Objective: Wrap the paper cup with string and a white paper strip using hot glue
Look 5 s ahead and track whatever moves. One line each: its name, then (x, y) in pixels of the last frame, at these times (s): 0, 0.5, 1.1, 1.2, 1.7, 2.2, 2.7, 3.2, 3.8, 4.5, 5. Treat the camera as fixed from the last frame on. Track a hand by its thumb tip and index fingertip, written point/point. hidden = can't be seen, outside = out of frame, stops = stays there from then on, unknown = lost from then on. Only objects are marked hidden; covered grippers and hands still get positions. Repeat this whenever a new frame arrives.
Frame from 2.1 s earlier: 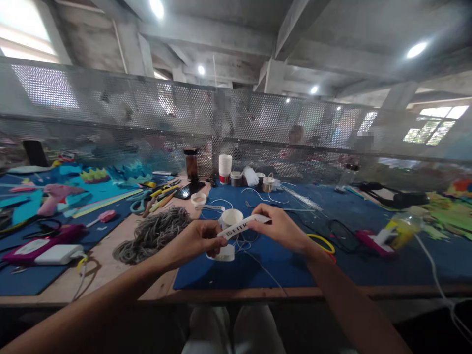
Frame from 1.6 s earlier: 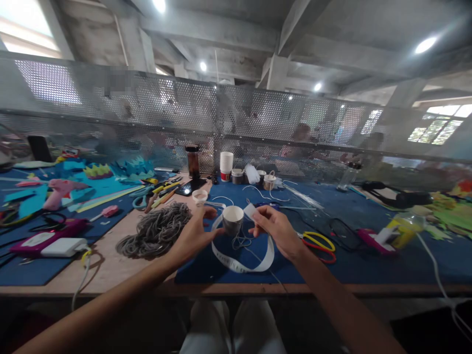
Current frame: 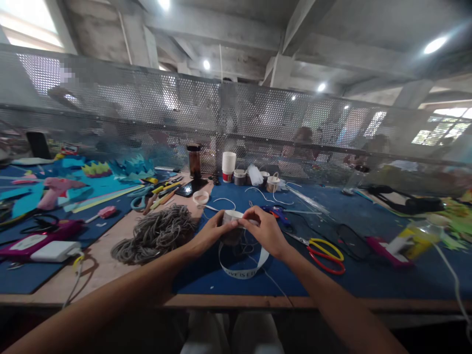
left hand: (238, 221)/(237, 218) (234, 219)/(239, 218) (237, 222)/(239, 218) (237, 222)/(238, 216) (235, 223)/(237, 210) (234, 222)/(236, 216) (234, 220)/(238, 217) (234, 221)/(237, 218) (233, 221)/(237, 215) (233, 226)/(235, 212) (234, 225)/(233, 209)

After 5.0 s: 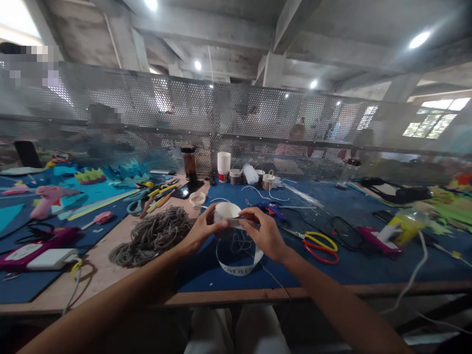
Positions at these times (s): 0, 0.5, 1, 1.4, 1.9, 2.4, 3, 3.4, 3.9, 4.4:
string-wrapped paper cup: (226, 220) (222, 215) (222, 216) (221, 216) (222, 221) (225, 222) (225, 222) (225, 220) (225, 210) (221, 210)
red and yellow scissors: (315, 245) (315, 245) (311, 241) (312, 233) (235, 196) (238, 199) stops
blue hot glue gun: (271, 208) (271, 208) (271, 208) (271, 208) (271, 208) (271, 208) (271, 208) (266, 200) (253, 179) (248, 190)
left hand: (229, 222)/(228, 207) (225, 215)/(223, 202) (225, 217)/(222, 203) (222, 215)/(225, 206) (223, 217)/(227, 211) (227, 219)/(230, 214) (227, 218)/(231, 213) (228, 219)/(230, 212) (229, 214)/(229, 203) (225, 218)/(225, 203)
right hand: (241, 222)/(239, 216) (298, 226)/(298, 226) (313, 246)/(306, 235) (312, 237)/(310, 224) (236, 194)/(240, 189) (253, 195)/(255, 190) (271, 212)/(287, 215) unknown

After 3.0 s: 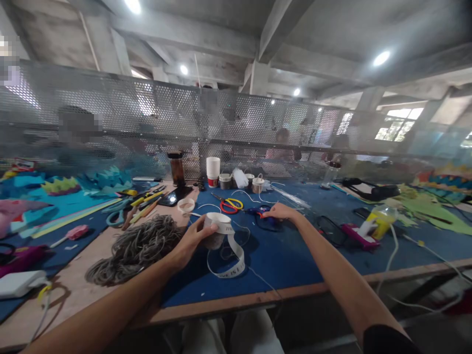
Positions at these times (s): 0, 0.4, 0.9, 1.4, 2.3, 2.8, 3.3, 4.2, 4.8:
string-wrapped paper cup: (216, 228) (216, 226) (216, 216) (212, 216) (213, 217) (213, 217) (216, 218) (210, 214) (212, 215)
blue hot glue gun: (261, 211) (257, 204) (248, 189) (243, 203) (241, 210) (241, 210) (247, 201) (243, 208) (243, 209)
left hand: (218, 224)/(222, 219) (219, 225)/(222, 218) (220, 220)/(219, 209) (216, 224)/(216, 209) (216, 228)/(213, 208) (216, 228)/(213, 208) (218, 230)/(216, 208) (215, 225)/(209, 204) (216, 226)/(212, 205)

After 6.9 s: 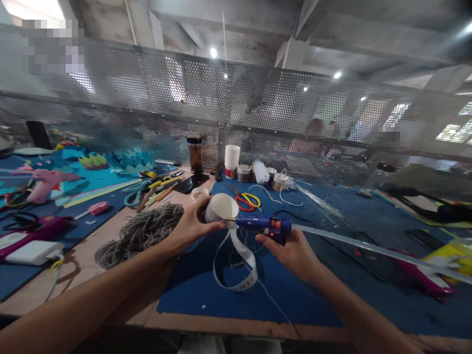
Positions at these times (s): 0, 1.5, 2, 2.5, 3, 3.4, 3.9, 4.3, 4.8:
blue hot glue gun: (267, 225) (268, 223) (269, 221) (270, 219) (270, 217) (271, 216) (272, 215) (271, 216) (270, 219)
right hand: (257, 236)/(256, 231) (259, 232)/(260, 234) (260, 230)/(261, 232) (261, 227)/(261, 228) (263, 225)/(263, 225) (264, 225)/(264, 228) (265, 224)/(267, 230) (264, 225)/(265, 229) (262, 228)/(262, 228)

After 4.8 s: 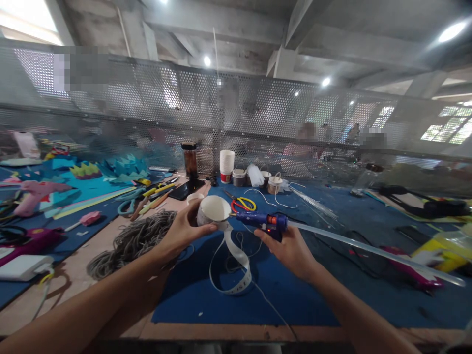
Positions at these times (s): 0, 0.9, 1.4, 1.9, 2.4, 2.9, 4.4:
blue hot glue gun: (264, 222) (260, 230) (263, 227) (263, 225) (266, 222) (263, 228) (255, 241)
left hand: (219, 225)/(213, 202) (221, 225)/(216, 208) (219, 223)/(215, 203) (217, 222)/(214, 203) (215, 222)/(214, 203) (217, 223)/(216, 205) (226, 229)/(222, 212)
right hand: (256, 231)/(257, 231) (250, 239)/(253, 236) (253, 237)/(253, 231) (255, 233)/(257, 236) (257, 230)/(260, 236) (254, 236)/(257, 235) (257, 246)/(259, 248)

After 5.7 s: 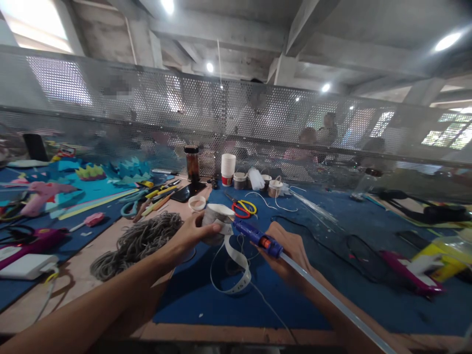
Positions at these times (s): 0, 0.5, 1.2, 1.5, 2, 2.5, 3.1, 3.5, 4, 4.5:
string-wrapped paper cup: (217, 222) (216, 222) (215, 222) (215, 221) (215, 219) (222, 223) (221, 224) (226, 229) stops
white printed paper strip: (240, 285) (240, 286) (240, 288) (239, 290) (236, 291) (236, 292) (233, 296) (233, 299) stops
blue hot glue gun: (258, 238) (258, 237) (262, 233) (269, 227) (283, 212) (290, 228) stops
left hand: (222, 225)/(224, 215) (220, 225)/(224, 221) (216, 222)/(225, 218) (212, 220)/(224, 217) (219, 224)/(224, 212) (229, 230)/(228, 214) (228, 228)/(228, 215) (230, 234)/(232, 221) stops
right hand: (261, 245)/(264, 247) (260, 244)/(266, 247) (262, 240)/(270, 247) (260, 232)/(269, 241) (281, 214)/(284, 225) (247, 227)/(248, 219) (243, 226)/(245, 225) (240, 233)/(242, 233) stops

